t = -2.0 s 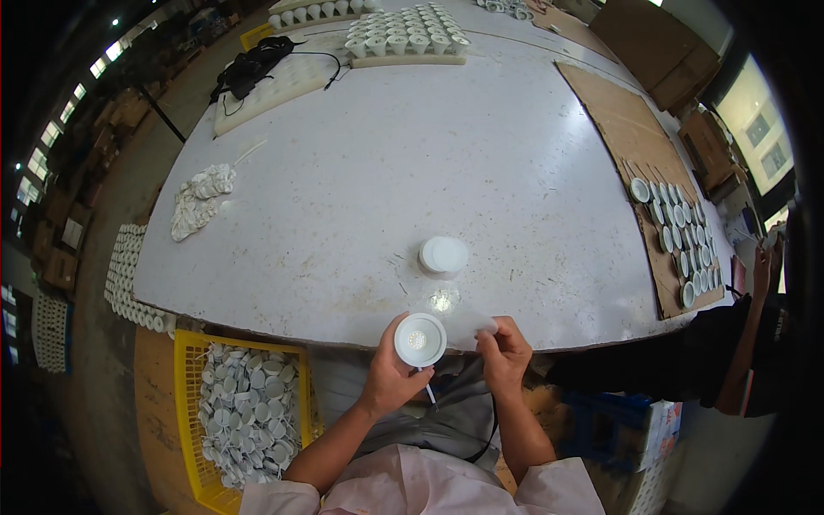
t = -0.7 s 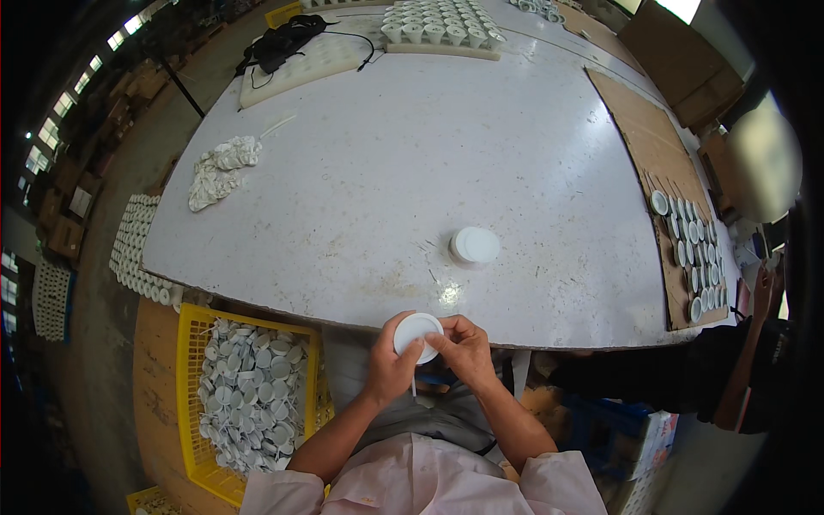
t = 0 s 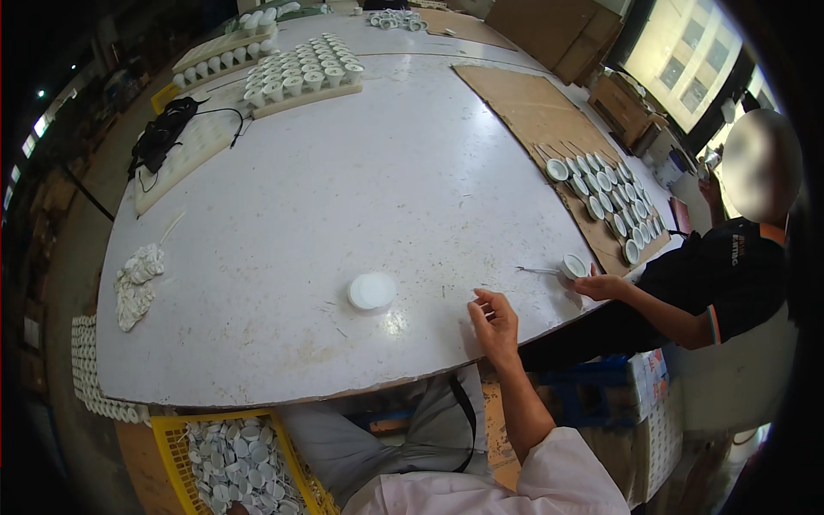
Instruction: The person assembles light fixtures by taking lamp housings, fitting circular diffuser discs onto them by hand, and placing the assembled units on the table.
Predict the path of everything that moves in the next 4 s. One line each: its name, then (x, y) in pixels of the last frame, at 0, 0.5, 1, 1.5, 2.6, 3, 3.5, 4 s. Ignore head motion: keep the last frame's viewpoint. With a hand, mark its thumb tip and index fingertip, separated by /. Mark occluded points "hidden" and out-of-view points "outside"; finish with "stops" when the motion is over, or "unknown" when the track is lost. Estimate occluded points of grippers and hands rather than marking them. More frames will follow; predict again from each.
white round lamp housing with wire: (573, 268) (552, 274) (414, 385) (357, 417) (382, 380) (380, 387) (371, 392) (283, 422)
translucent white diffuser disc: hidden hidden (372, 290) (385, 284) (405, 370) (384, 384) (375, 389) (285, 420)
left hand: (234, 480)/(229, 475) (269, 445)/(267, 441) (392, 420)/(375, 371) (371, 433)/(357, 394) (395, 404)/(376, 357) (390, 397)/(371, 364) (377, 399)/(366, 369) (284, 420)/(276, 406)
right hand: (471, 308)/(474, 295) (542, 282)/(565, 260) (430, 398)/(414, 358) (397, 287)/(410, 266) (426, 374)/(419, 367) (412, 397)/(392, 385) (397, 405)/(382, 392) (402, 387)/(390, 372)

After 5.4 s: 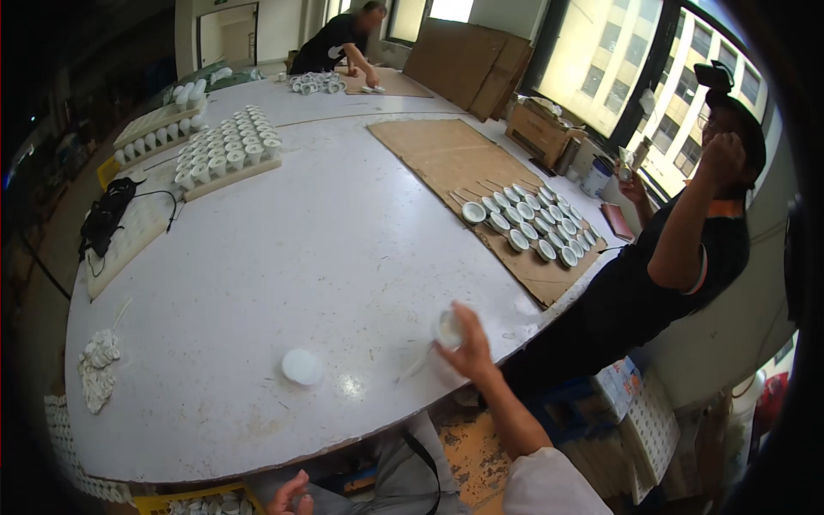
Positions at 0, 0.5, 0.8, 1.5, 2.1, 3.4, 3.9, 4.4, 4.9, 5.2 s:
white round lamp housing with wire: (449, 330) (332, 472) (318, 476) (323, 451) (332, 441) (330, 446) (245, 513) hidden hidden hidden
translucent white diffuser disc: (304, 367) (304, 367) (304, 367) (357, 381) (370, 414) (328, 445) (244, 512) hidden hidden hidden
translucent white diffuser disc: hidden hidden hidden hidden hidden hidden (305, 362) (310, 359) (337, 376) (342, 422)
left hand: (305, 493)/(297, 477) (343, 488)/(322, 451) (333, 493)/(309, 458) (338, 471)/(313, 434) (347, 459)/(323, 424) (326, 445)/(317, 427) outside/(232, 498) outside (315, 473)/(312, 459) (331, 436)/(335, 425)
right hand: (436, 346)/(453, 307) (353, 489)/(314, 454) (329, 372)/(334, 346) (370, 383)/(367, 373) (382, 415)/(379, 415) (332, 439)/(339, 431) (327, 374)/(333, 360) (315, 354)/(320, 352) (348, 379)/(350, 378) (361, 422)/(358, 419)

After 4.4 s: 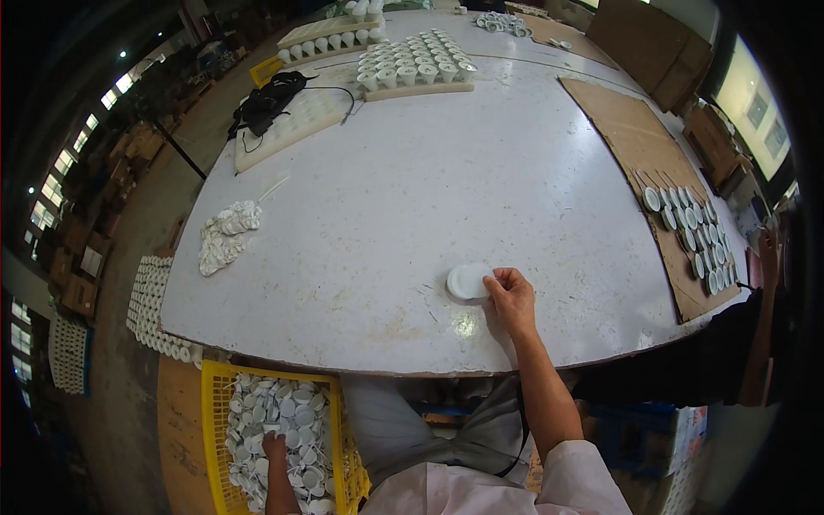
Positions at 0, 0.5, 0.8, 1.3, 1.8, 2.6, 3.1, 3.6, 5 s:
translucent white diffuser disc: (475, 279) (498, 305) (486, 351) (487, 357) (637, 258) (544, 314) (515, 331) (507, 342) hidden
white round lamp housing with wire: hidden hidden hidden (636, 265) (629, 259) (523, 318) (521, 334) (513, 346) hidden
left hand: (275, 440)/(265, 435) (428, 393)/(432, 378) (469, 361)/(474, 353) (470, 365)/(475, 359) (460, 384)/(467, 377) (521, 341)/(497, 299) (519, 350)/(500, 309) (505, 351)/(497, 320) (316, 407)/(319, 409)
right hand: (482, 276)/(484, 276) (505, 312)/(506, 312) (500, 358)/(502, 354) (490, 356)/(489, 351) (643, 256)/(639, 256) (554, 308)/(548, 307) (519, 328)/(521, 320) (512, 338)/(515, 334) (519, 327)/(519, 320)

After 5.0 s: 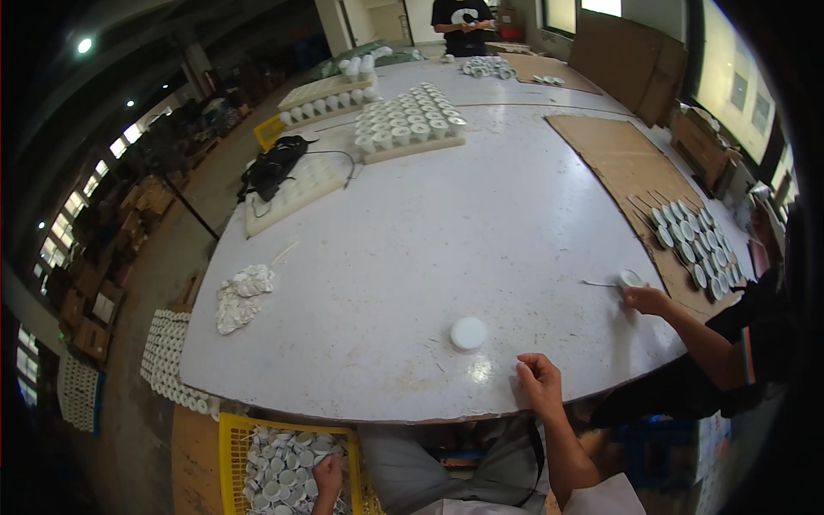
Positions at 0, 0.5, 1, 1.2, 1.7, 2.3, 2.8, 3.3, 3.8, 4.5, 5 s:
white round lamp housing with wire: (630, 279) (610, 286) (521, 392) (472, 424) (443, 434) (448, 426) (461, 412) (463, 406) (459, 409) (456, 411) (453, 410)
translucent white diffuser disc: (469, 331) (469, 331) (469, 331) (469, 331) (466, 328) (496, 338) (503, 371) (468, 403) (462, 405) (458, 408) (454, 407)
left hand: (331, 460)/(335, 461) (419, 458)/(420, 449) (485, 434)/(479, 403) (484, 442)/(466, 402) (466, 448)/(440, 414) (468, 444)/(443, 409) (472, 433)/(449, 396) (477, 426)/(451, 387) (460, 416)/(449, 391) (454, 418)/(445, 394) (447, 421)/(442, 392)
right hand: (517, 367)/(517, 361) (596, 298)/(626, 278) (528, 410)/(526, 363) (485, 443)/(471, 401) (475, 326)/(489, 324) (505, 341)/(507, 339) (512, 380)/(509, 370) (485, 415)/(475, 407) (490, 409)/(490, 388) (469, 406)/(470, 397) (466, 410)/(469, 397)

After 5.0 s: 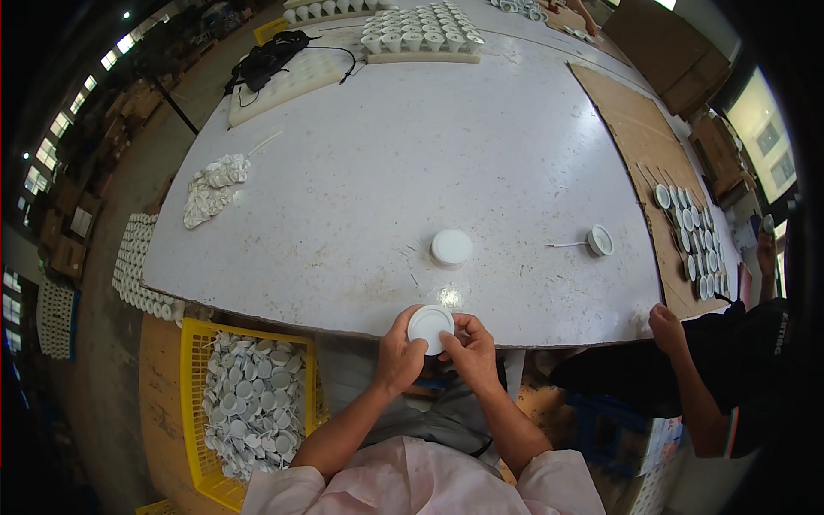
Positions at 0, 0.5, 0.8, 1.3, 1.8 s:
translucent white diffuser disc: (430, 328) (440, 327) (479, 301) (511, 313) (451, 329)
left hand: (420, 342)/(420, 309) (423, 328)/(414, 304) (419, 325)/(409, 306) (433, 335)/(423, 310) (443, 338)/(431, 305)
right hand: (441, 334)/(446, 320) (451, 331)/(452, 322) (488, 313)/(489, 303) (516, 311)/(520, 307) (465, 342)/(460, 333)

